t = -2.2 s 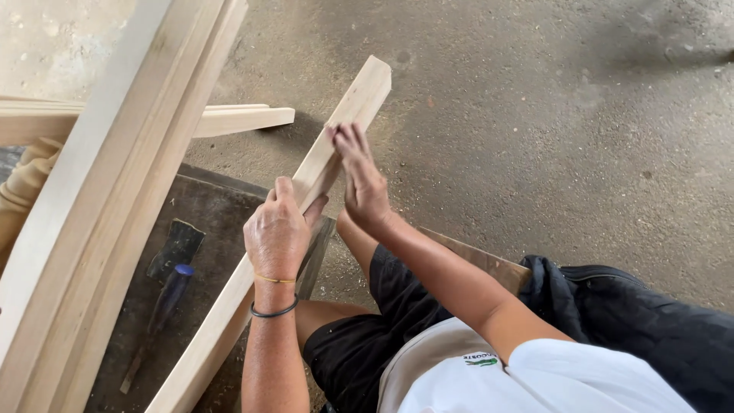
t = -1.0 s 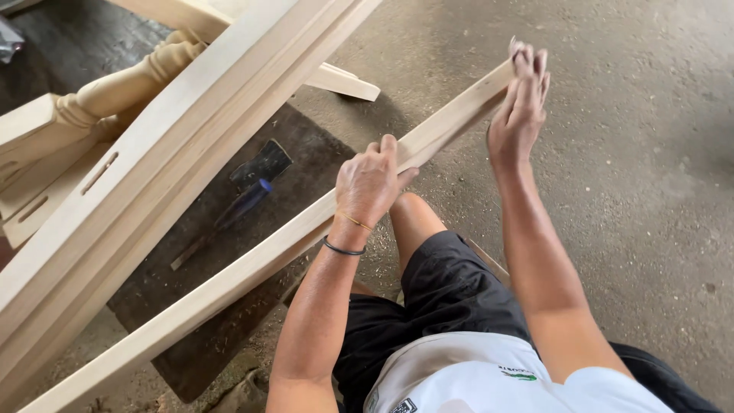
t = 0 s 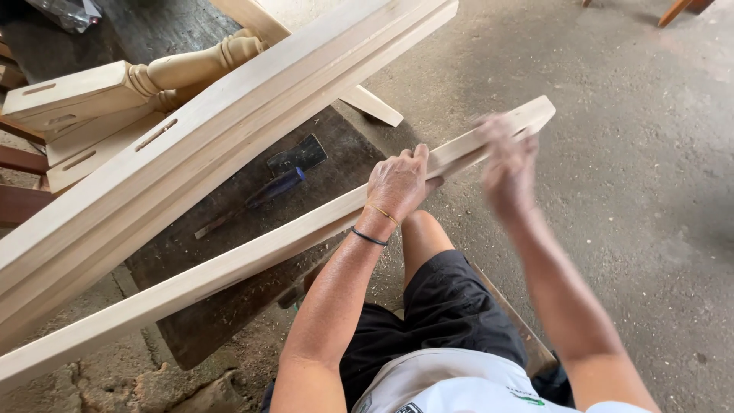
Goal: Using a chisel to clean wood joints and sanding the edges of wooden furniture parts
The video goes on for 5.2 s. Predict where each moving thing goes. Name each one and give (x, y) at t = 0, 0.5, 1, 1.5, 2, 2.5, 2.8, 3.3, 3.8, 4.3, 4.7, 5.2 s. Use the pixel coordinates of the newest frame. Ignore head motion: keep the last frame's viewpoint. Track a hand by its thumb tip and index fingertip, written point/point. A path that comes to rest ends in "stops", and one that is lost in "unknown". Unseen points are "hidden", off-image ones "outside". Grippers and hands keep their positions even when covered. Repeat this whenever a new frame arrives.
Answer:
long curved pale wooden piece with slots: (304, 232) (288, 244) (300, 241) (321, 228) (337, 207) (332, 216) (322, 222) (320, 220) (321, 215) (324, 211) (323, 211) (336, 203)
small folded piece of sandpaper: (486, 128) (452, 153) (509, 130) (453, 111) (433, 93) (312, 220) (386, 132) (369, 142) (372, 151) (377, 147) (354, 165) (387, 129)
left hand: (440, 184)/(420, 163) (370, 224)/(333, 210) (310, 254)/(264, 251) (362, 222)/(324, 217) (367, 202)/(337, 197) (321, 257)/(283, 254) (291, 288)/(252, 293) (291, 294)/(253, 289) (280, 282)/(243, 276) (285, 274)/(245, 275) stops
right hand: (495, 149)/(475, 135) (453, 164)/(435, 161) (512, 149)/(492, 134) (466, 131)/(443, 118) (454, 109)/(431, 98) (351, 222)/(314, 219) (404, 146)/(377, 141) (386, 159)/(364, 156) (383, 159)/(365, 157) (377, 154)/(371, 157) (365, 167)/(357, 171) (423, 130)/(382, 129)

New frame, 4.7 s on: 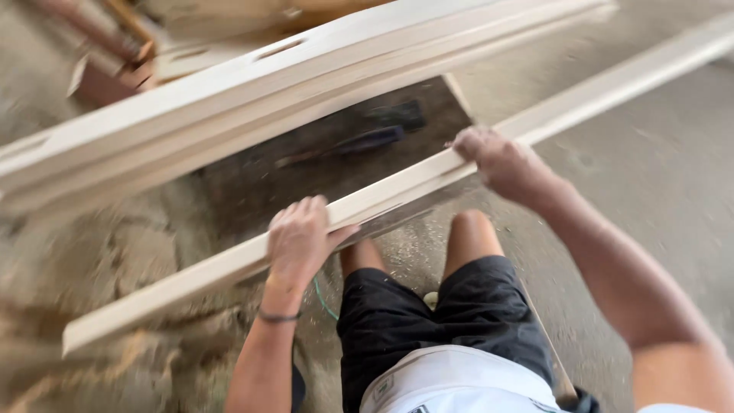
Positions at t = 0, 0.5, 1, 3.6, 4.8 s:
long curved pale wooden piece with slots: (419, 180) (426, 177) (425, 177) (425, 178) (312, 230)
small folded piece of sandpaper: (461, 143) (507, 118) (488, 126) (311, 213) hidden
left hand: (362, 227)/(323, 223) (360, 226)/(319, 221) (359, 226)/(320, 219) (116, 305)/(107, 295) (68, 333)/(79, 311)
right hand: (473, 149)/(461, 151) (546, 129)/(501, 116) (538, 151)/(495, 122) (328, 235)/(307, 218) (117, 326)/(67, 352)

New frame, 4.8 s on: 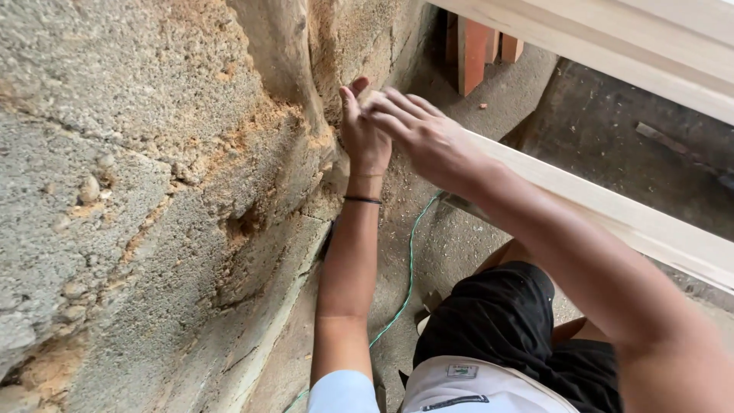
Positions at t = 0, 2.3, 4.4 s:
long curved pale wooden piece with slots: (654, 233) (715, 262) (659, 246)
left hand: (347, 92)/(370, 83) (366, 94)/(372, 74) (389, 98)/(375, 90)
right hand: (421, 137)/(375, 118) (419, 141)/(384, 110) (392, 124)/(371, 107)

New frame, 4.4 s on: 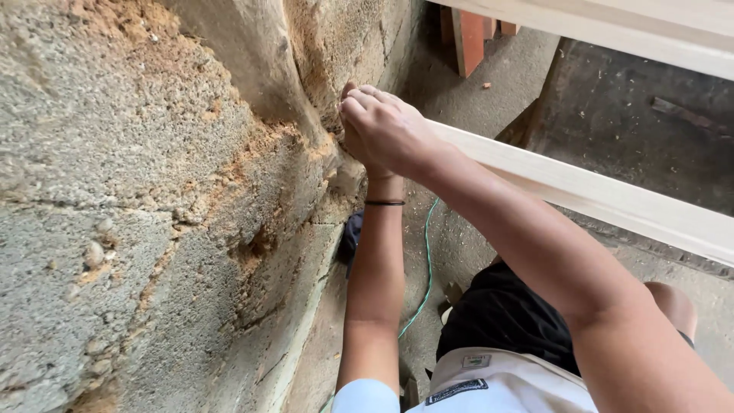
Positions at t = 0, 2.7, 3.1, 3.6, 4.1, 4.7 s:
long curved pale wooden piece with slots: (677, 224) (729, 242) outside outside outside outside
left hand: (375, 98)/(361, 91) (373, 104)/(370, 84) (354, 98)/(377, 88) (369, 98)/(398, 97) (400, 122)/(401, 125) (447, 71)/(418, 71)
right hand: (379, 126)/(355, 112) (460, 163)/(431, 131) (513, 188)/(498, 154) outside outside outside

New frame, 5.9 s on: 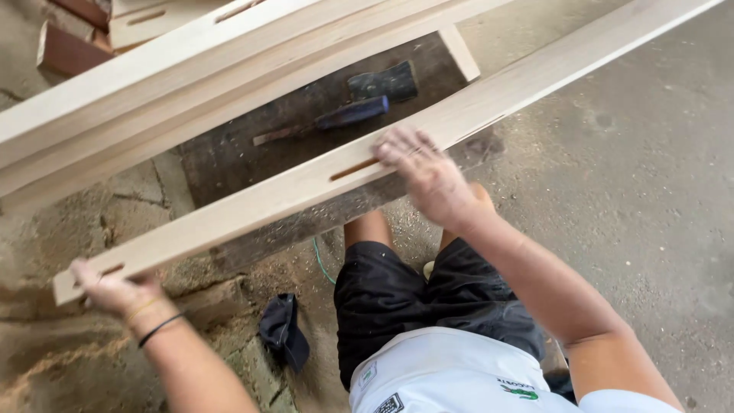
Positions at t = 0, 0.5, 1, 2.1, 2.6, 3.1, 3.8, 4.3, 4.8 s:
long curved pale wooden piece with slots: (413, 135) (375, 173) (399, 166) (397, 160) (386, 167) (385, 169) (382, 167) (390, 164) (397, 165)
small folded piece of sandpaper: (390, 149) (502, 91) outside (600, 36) (611, 57) (609, 59) (514, 118) (671, 15) (695, 14)
left hand: (77, 262)/(90, 261) (119, 246)/(48, 248) (428, 182)/(396, 133) (430, 180)/(399, 131) (429, 180)/(397, 132) (424, 189)/(398, 138) (425, 188)/(398, 135) (431, 179)/(400, 129) (431, 182)/(404, 132)
right hand: (424, 171)/(375, 149) (496, 116)/(476, 99) (694, 3)/outside (604, 52)/(600, 24) (622, 64)/(627, 42) (596, 67)/(595, 66) (502, 132)/(495, 103) (662, 32)/(653, 12) (687, 26)/(659, 26)

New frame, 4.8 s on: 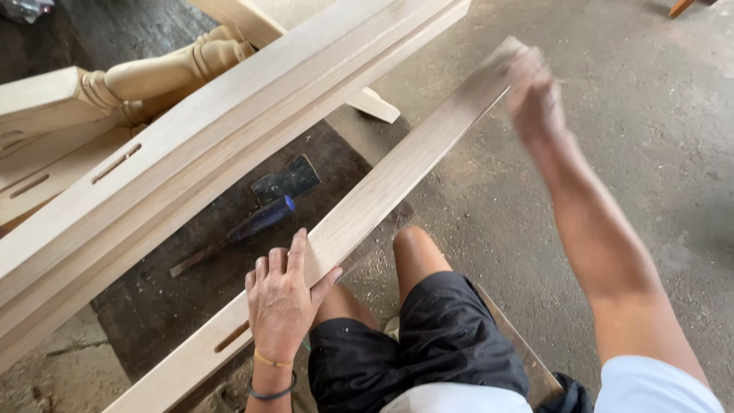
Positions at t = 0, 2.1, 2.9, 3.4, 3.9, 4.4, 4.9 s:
long curved pale wooden piece with slots: (300, 266) (291, 269) (317, 238) (307, 244) stops
small folded piece of sandpaper: (516, 63) (397, 153) (503, 70) (428, 128) (394, 151) (410, 155) (428, 149)
left hand: (339, 271)/(299, 232) (335, 272)/(294, 236) (365, 237)/(329, 201) (311, 279)/(262, 250) (302, 284)/(258, 255) stops
right hand: (513, 74)/(495, 76) (404, 159)/(391, 146) (495, 82)/(486, 75) (424, 138)/(414, 133) (394, 162)/(382, 157) (409, 171)/(396, 168) (429, 163)/(417, 152)

